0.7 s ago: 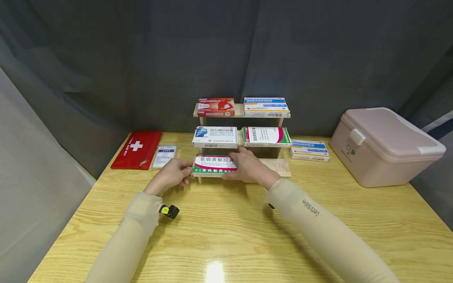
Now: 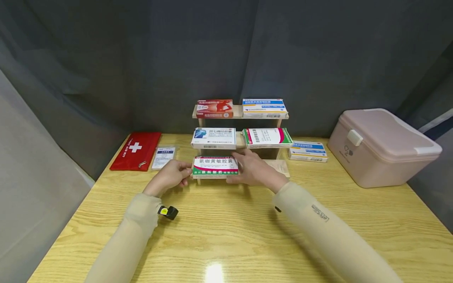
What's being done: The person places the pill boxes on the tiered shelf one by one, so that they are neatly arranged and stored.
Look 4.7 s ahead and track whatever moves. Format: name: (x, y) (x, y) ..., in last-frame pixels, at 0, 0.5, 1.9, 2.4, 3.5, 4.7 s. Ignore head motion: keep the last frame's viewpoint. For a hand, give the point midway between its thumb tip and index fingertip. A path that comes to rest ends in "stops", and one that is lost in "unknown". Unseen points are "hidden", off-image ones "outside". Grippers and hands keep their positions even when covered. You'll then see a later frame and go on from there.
blue, white and orange pill box: (308, 151) (308, 151) (308, 151) (308, 151) (306, 153) (326, 177)
right hand: (236, 165) (248, 168) (319, 160) (320, 151) (318, 154) (338, 183)

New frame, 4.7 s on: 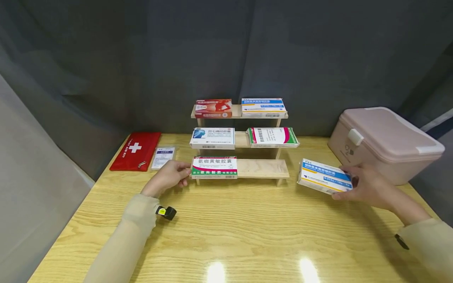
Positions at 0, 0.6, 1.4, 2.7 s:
blue, white and orange pill box: (326, 177) (307, 177) (275, 171) (269, 169)
right hand: (338, 183) (320, 179) (290, 170) (285, 167)

